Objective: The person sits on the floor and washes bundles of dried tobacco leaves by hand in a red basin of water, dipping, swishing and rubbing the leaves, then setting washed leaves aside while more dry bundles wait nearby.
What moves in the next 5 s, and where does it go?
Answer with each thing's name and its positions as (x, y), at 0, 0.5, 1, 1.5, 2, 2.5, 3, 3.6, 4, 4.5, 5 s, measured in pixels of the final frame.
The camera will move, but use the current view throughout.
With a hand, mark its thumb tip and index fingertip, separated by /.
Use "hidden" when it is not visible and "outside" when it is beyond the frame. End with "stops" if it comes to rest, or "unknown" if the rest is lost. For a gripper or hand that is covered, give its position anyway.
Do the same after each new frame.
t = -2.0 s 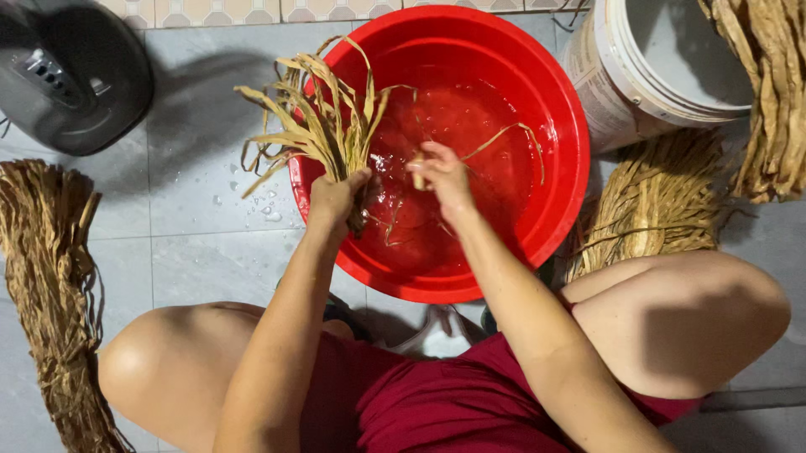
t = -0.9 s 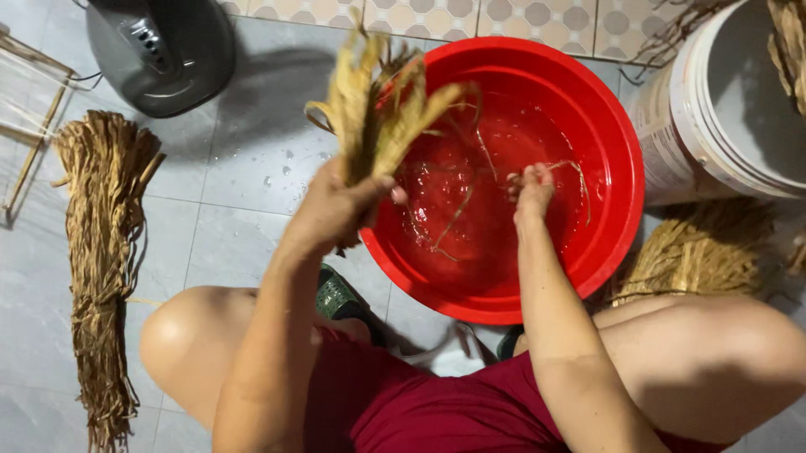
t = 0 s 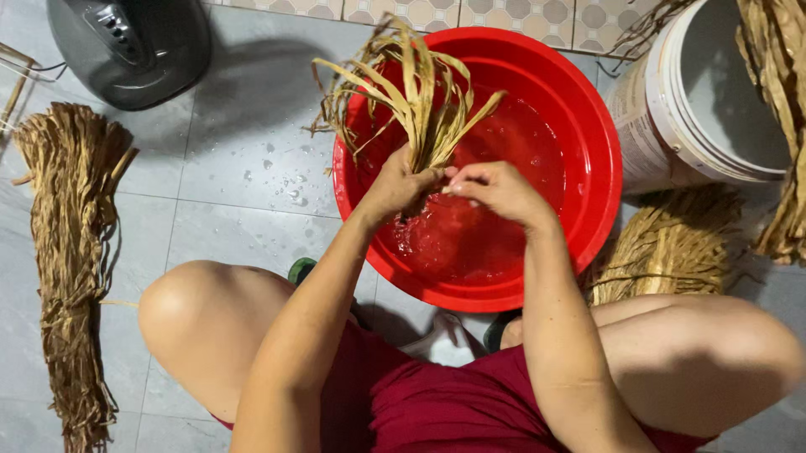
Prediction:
bunch of dried tobacco leaves: (416, 111) (430, 124) (423, 137) (429, 114) (476, 145) (456, 154) (473, 160) (496, 125) (461, 123) (465, 134) (486, 156)
left hand: (439, 169)/(440, 156) (445, 190)/(449, 182) (432, 193)/(441, 191) (456, 203)/(449, 177) (455, 224)/(455, 204) (445, 228)/(440, 227) (459, 115)/(462, 116) (403, 139)/(393, 152) (421, 164)/(380, 139) (472, 191)/(457, 204) (436, 128)/(432, 120)
right hand: (456, 187)/(452, 190) (526, 149)/(523, 151) (569, 129)/(565, 128) (442, 178)/(431, 183) (487, 205)/(495, 203) (471, 234)/(466, 233) (490, 206)/(503, 184) (537, 163)/(535, 156) (453, 213)/(453, 218) (468, 215)/(465, 218) (543, 197)/(553, 185)

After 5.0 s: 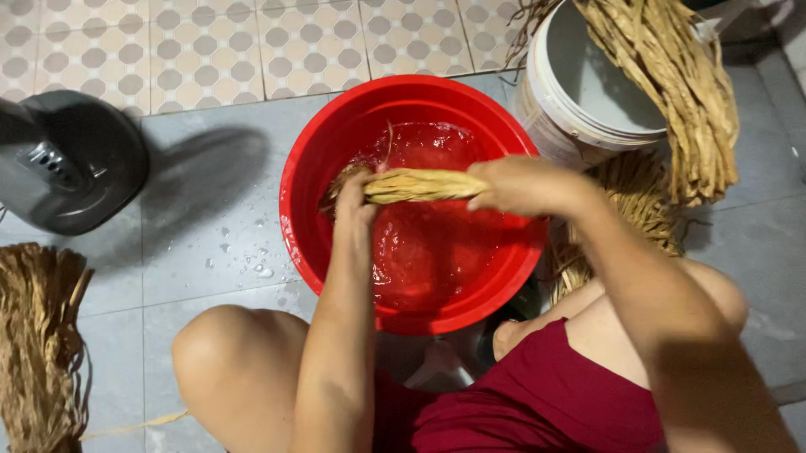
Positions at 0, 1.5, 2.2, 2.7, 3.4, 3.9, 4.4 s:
bunch of dried tobacco leaves: (418, 185) (673, 81) (704, 113) hidden hidden hidden hidden
left hand: (371, 172)/(366, 165) (362, 202)/(363, 202) (366, 208)/(367, 206) (368, 215)/(371, 216) (363, 224)/(364, 222) (358, 229)/(361, 225) (365, 225)/(366, 225)
right hand: (470, 209)/(477, 195) (705, 118)/(710, 106) (774, 150)/(790, 143) (606, 279)/(607, 278) (632, 270)/(641, 266) (572, 261)/(588, 272) (618, 280)/(619, 278)

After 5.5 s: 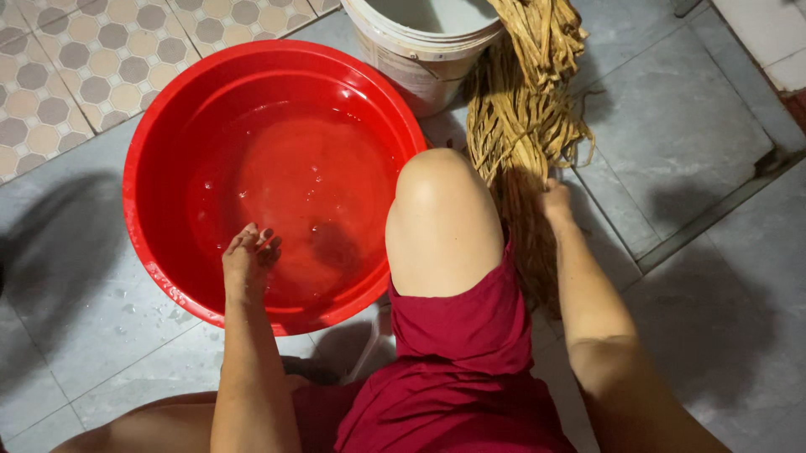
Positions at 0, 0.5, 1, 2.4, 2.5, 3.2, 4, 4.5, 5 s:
bunch of dried tobacco leaves: hidden (560, 141) (579, 126) (244, 170) (245, 176) (263, 155) (256, 177) (248, 187) (222, 232)
left hand: (252, 230)/(254, 224) (255, 224)/(259, 219) (254, 218)/(258, 212) (206, 226)/(186, 222) (207, 228)/(181, 224) (307, 236)/(283, 235) (342, 280)/(349, 266) (333, 236)/(335, 236) (213, 169)/(220, 158)
right hand: (537, 184)/(530, 172) (570, 170)/(576, 168) (609, 159)/(603, 161) (237, 101)/(216, 74) (275, 106)/(266, 91) (286, 219)/(282, 211) (435, 127)/(434, 118) (434, 95)/(435, 83) unknown

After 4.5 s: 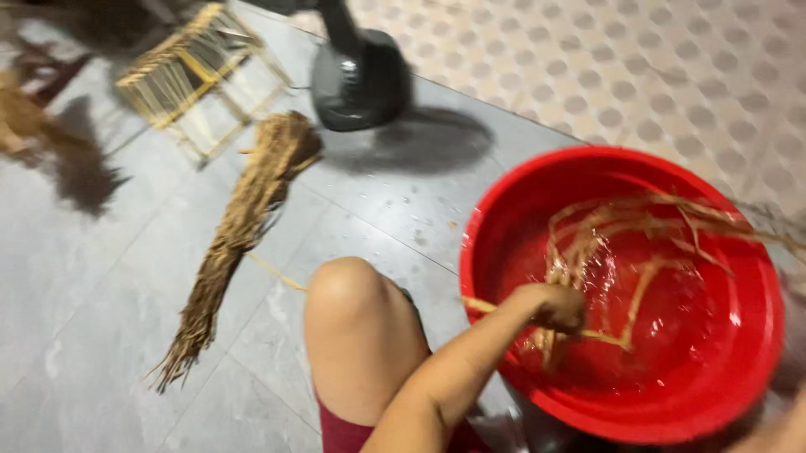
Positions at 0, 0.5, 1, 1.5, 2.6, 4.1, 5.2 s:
bunch of dried tobacco leaves: (579, 245) (554, 256) (561, 256) (577, 234) (588, 228) (581, 257) (562, 236)
left hand: (583, 338)/(581, 339) (621, 233)/(622, 228) (558, 272)/(535, 273) (569, 280)/(572, 291) (567, 258)/(577, 272) (560, 322)/(551, 322) (547, 259)/(562, 281)

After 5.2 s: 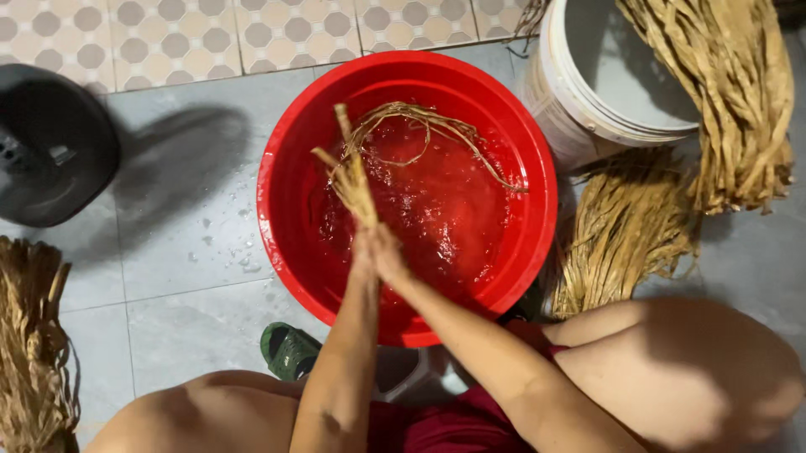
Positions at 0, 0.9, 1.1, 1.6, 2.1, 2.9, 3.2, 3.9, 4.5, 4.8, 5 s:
bunch of dried tobacco leaves: (359, 182) (401, 175) (404, 181) (356, 177) (357, 184) (386, 172) (414, 170) (383, 204) (372, 212) (394, 212) (385, 233)
left hand: (365, 210)/(389, 219) (422, 250)/(418, 231) (455, 280)/(452, 267) (360, 175)/(387, 172) (350, 180)/(381, 189) (399, 182)/(406, 179) (435, 215)/(422, 196) (375, 192)/(410, 192) (362, 181)/(393, 186) (415, 206)/(418, 207) (422, 219)/(416, 222)
right hand: (370, 214)/(362, 215) (424, 185)/(442, 183) (405, 217)/(409, 204) (361, 193)/(364, 173) (356, 198)/(357, 181) (404, 172)/(399, 170) (406, 171)/(398, 167) (364, 197)/(371, 190) (369, 191)/(369, 183) (427, 165)/(427, 174) (395, 195)/(392, 196)

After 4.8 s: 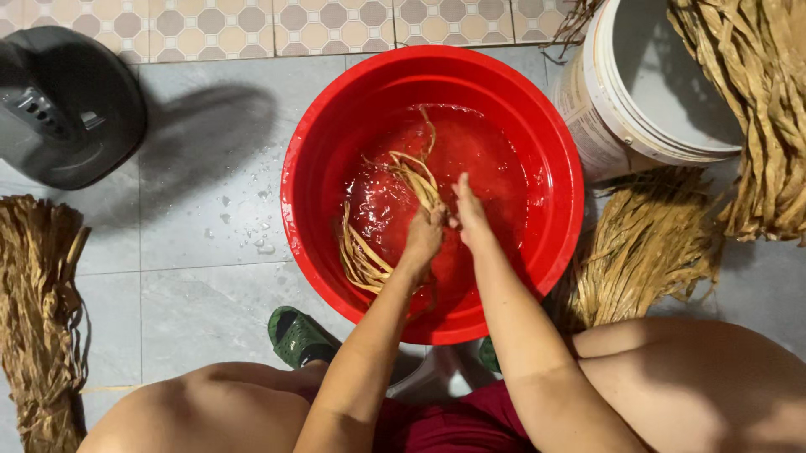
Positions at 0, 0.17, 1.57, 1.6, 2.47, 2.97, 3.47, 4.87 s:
bunch of dried tobacco leaves: (416, 208) (404, 227) (364, 194) (362, 195) (363, 191) (372, 187) (383, 168) (362, 159)
left hand: (437, 204)/(439, 204) (443, 218)/(436, 220) (404, 232)/(386, 228) (404, 233)/(387, 228) (397, 224)/(396, 223) (382, 207)/(386, 218) (410, 199)/(430, 200) (374, 190)/(402, 204)
right hand: (454, 164)/(451, 173) (419, 191)/(414, 191) (412, 223)/(411, 222) (408, 228)/(406, 229) (423, 213)/(419, 219) (426, 207)/(421, 214) (416, 175)/(417, 172) (377, 211)/(378, 199)

